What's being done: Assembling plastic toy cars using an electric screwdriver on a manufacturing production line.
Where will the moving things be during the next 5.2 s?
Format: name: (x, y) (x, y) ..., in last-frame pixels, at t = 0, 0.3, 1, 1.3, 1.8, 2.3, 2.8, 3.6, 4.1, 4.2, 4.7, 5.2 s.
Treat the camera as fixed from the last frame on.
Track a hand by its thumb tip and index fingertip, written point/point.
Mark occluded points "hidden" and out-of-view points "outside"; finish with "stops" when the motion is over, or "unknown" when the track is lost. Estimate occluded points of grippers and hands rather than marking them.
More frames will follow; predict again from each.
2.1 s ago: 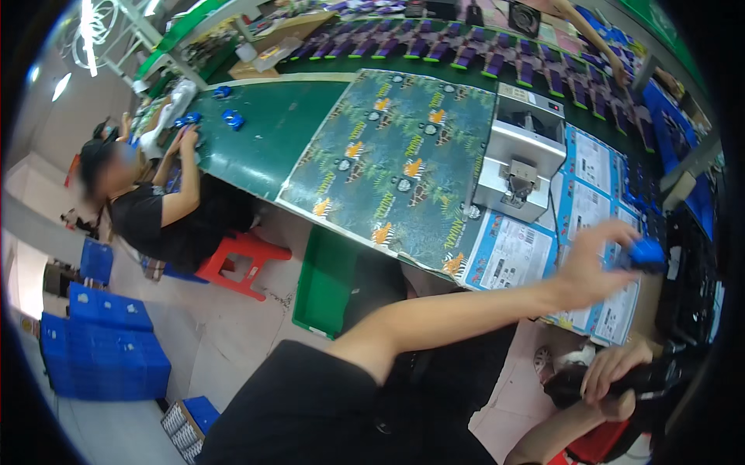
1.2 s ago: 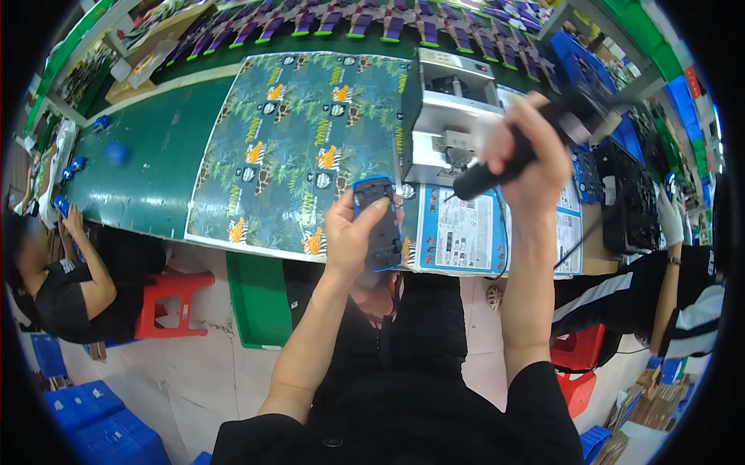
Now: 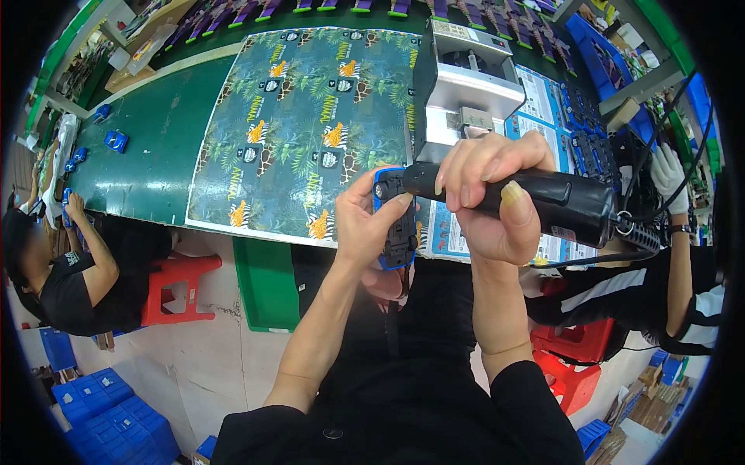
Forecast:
black electric screwdriver: (512, 195) (571, 175) (558, 178) (512, 223) (486, 241) (483, 254) (542, 272) (558, 308) (614, 296) (619, 299) (607, 174) (532, 92)
blue toy car: (395, 217) (375, 208) (378, 196) (376, 198) (378, 200) (376, 197) (346, 159) (126, 143) stops
blue toy car: hidden hidden hidden hidden hidden hidden hidden (593, 159) (587, 163) (598, 188) (417, 230) (417, 230)
left hand: (408, 198)/(405, 174) (375, 181)/(371, 156) (389, 183)/(377, 153) (388, 183)/(375, 157) (394, 187)/(386, 159) (393, 182)/(385, 156) (390, 178)/(381, 128) (525, 227)/(528, 200) (589, 162)/(569, 139) (598, 186)/(586, 157) (397, 185)/(409, 187) (425, 196)/(431, 193)
right hand: (516, 198)/(497, 170) (612, 164)/(580, 143) (593, 152)/(557, 145) (538, 211)/(500, 194) (480, 272)/(468, 227) (456, 297)/(473, 245) (564, 304)/(553, 252) (510, 347)/(517, 316) (590, 323)/(586, 295) (592, 326)/(592, 293) (619, 150)/(602, 137) (490, 56)/(499, 74)

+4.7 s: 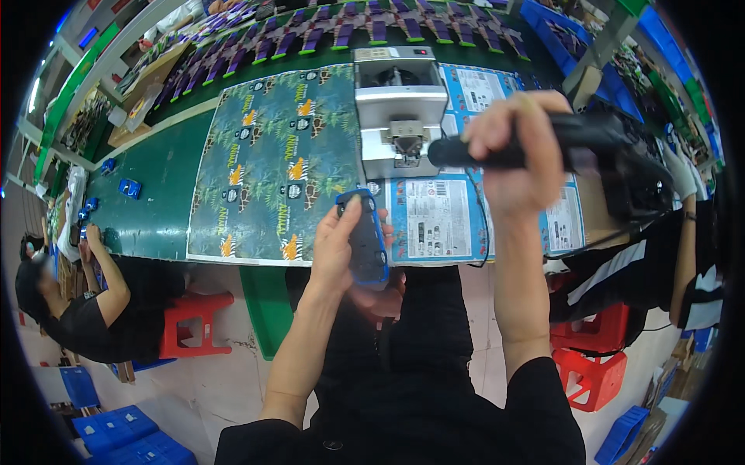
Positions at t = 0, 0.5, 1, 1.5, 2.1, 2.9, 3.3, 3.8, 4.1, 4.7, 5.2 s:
black electric screwdriver: (530, 144) (432, 88) (469, 190) (448, 209) (496, 135) (440, 194) (411, 207) (395, 211) (401, 216) (520, 204) (527, 200)
blue toy car: (364, 239) (354, 239) (361, 241) (358, 241) (320, 204) (323, 203) (323, 204) (318, 204) (320, 204) (305, 178) (258, 197)
left hand: (352, 203)/(367, 204) (378, 209)/(386, 206) (394, 216)/(397, 209) (400, 227)/(396, 212) (331, 187)/(335, 174) (357, 200)/(342, 173) (360, 199)/(348, 175) (361, 201)/(355, 181) (354, 189)/(355, 177) (273, 142)/(335, 138) (315, 215)/(309, 164)
right hand: (534, 114)/(516, 108) (384, 69)/(401, 81) (489, 169)/(474, 158) (443, 206)/(440, 187) (509, 98)/(499, 92) (469, 168)/(435, 171) (400, 201)/(393, 194) (386, 222)/(385, 201) (387, 226)/(385, 204) (499, 183)/(510, 181) (514, 176)/(515, 178)

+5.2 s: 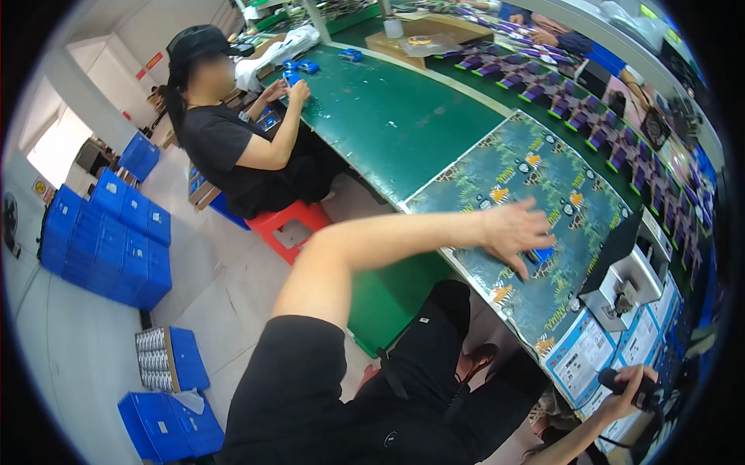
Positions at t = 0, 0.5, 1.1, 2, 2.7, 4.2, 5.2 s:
black electric screwdriver: (631, 389) (630, 385) (627, 454) (641, 417) (667, 304) (639, 373) (638, 374)
blue toy car: (536, 248) (372, 84) (372, 84) (372, 84) (372, 84) (372, 84) hidden
blue toy car: hidden hidden (658, 361) (554, 348) (553, 335) (561, 336) (566, 316)
left hand: (522, 280)/(550, 242) (491, 277)/(509, 247) (663, 356)/(663, 326) (560, 312)/(563, 325) (563, 313)/(560, 317) (566, 314)/(565, 314) (560, 310)/(560, 290)
right hand: (639, 369)/(638, 370) (631, 364)/(636, 365) (614, 449)/(625, 439) (655, 421)/(654, 407) (664, 278)/(662, 289) (642, 390)/(649, 362) (657, 382)/(647, 361)

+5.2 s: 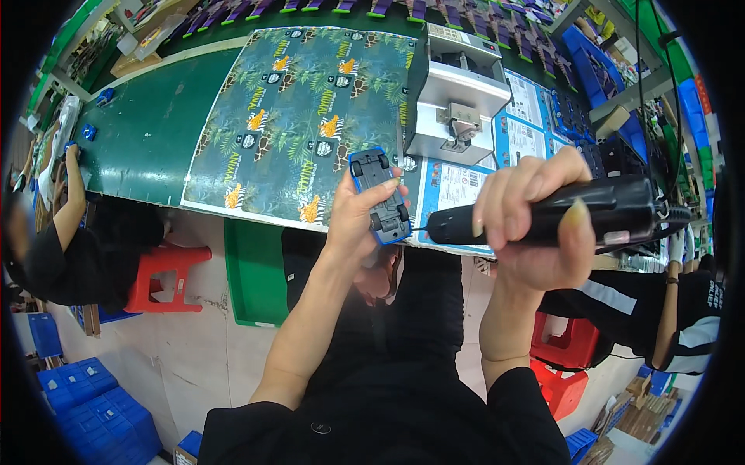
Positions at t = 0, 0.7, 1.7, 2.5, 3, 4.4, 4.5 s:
black electric screwdriver: (541, 215) (483, 230) (554, 235) (546, 211) (601, 279) (504, 102) (502, 118)
blue toy car: (381, 195) (375, 201) (362, 142) (89, 131) stops
blue toy car: hidden hidden hidden hidden (595, 172) (390, 207) (393, 209)
left hand: (395, 185)/(383, 164) (399, 189)/(391, 168) (384, 142)/(393, 140) (360, 203)/(359, 159) (568, 182)/(563, 165) (397, 182)/(399, 176) (399, 183)/(402, 176)
right hand: (586, 213)/(544, 189) (456, 257)/(449, 218) (585, 263)/(562, 214) (558, 198)/(548, 193) (580, 287)/(578, 268) (474, 80)/(488, 94) (473, 89)/(486, 103)

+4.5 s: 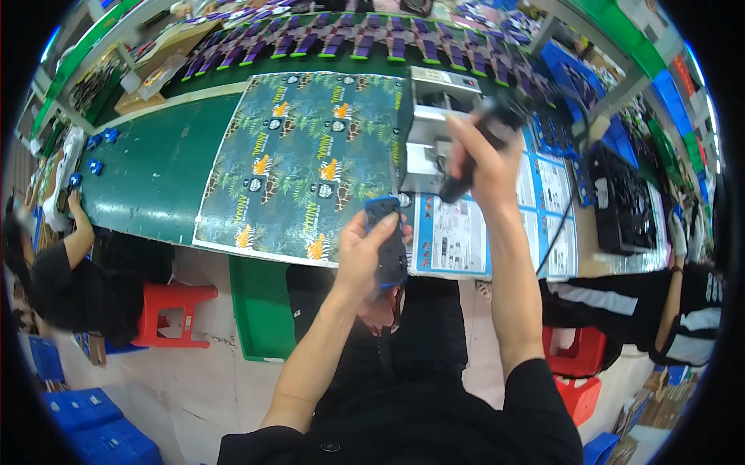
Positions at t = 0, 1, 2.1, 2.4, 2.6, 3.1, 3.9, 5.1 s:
black electric screwdriver: (480, 149) (489, 227) (510, 147) (499, 213) (484, 215) (476, 202) (533, 231) (541, 246)
blue toy car: (387, 242) (399, 250) (384, 218) (382, 218) (384, 221) (382, 219) (372, 214) (109, 135)
left hand: (391, 217)/(394, 210) (413, 232)/(407, 217) (392, 213)/(376, 179) (392, 211)/(381, 187) (393, 211)/(387, 190) (379, 201)/(388, 191) (330, 171)/(385, 174) (476, 236)/(489, 210)
right hand: (451, 126)/(464, 136) (461, 232)/(474, 214) (498, 115)/(493, 128) (511, 200)/(485, 197) (454, 213)/(456, 209) (429, 234)/(430, 219) (510, 227)/(510, 213) (521, 238)/(521, 234)

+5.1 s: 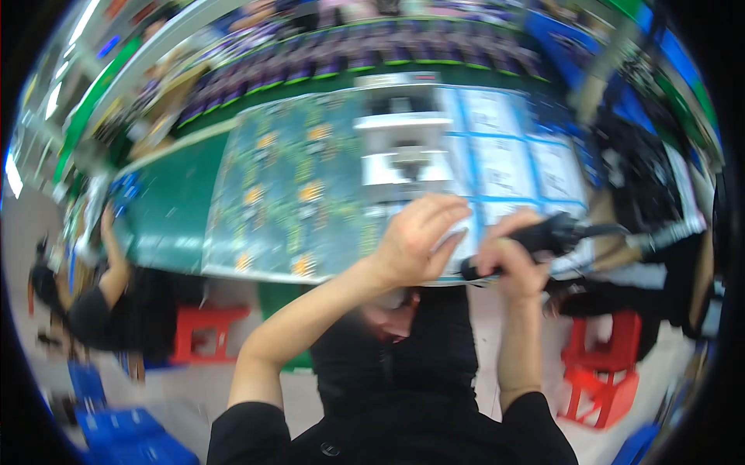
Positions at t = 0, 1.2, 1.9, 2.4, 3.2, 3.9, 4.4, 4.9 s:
black electric screwdriver: (524, 246) (579, 253) (426, 120) (414, 233) (388, 248) (442, 208) (443, 139) (414, 116)
blue toy car: hidden (395, 234) (363, 268) (369, 269) (371, 273) (364, 252) (353, 236) (354, 236)
left hand: (459, 241)/(466, 212) (396, 218)/(397, 200) (363, 242)/(369, 235) (371, 244)/(377, 235) (377, 249)/(379, 240) (357, 222)/(368, 219) (362, 234)/(355, 211) (363, 235)/(355, 208)
right hand: (499, 239)/(501, 235) (604, 240)/(583, 232) (385, 100)/(403, 116) (419, 211)/(417, 200) (359, 249)/(372, 227) (472, 188)/(439, 175) (384, 127)/(405, 116) (367, 103)/(386, 127)

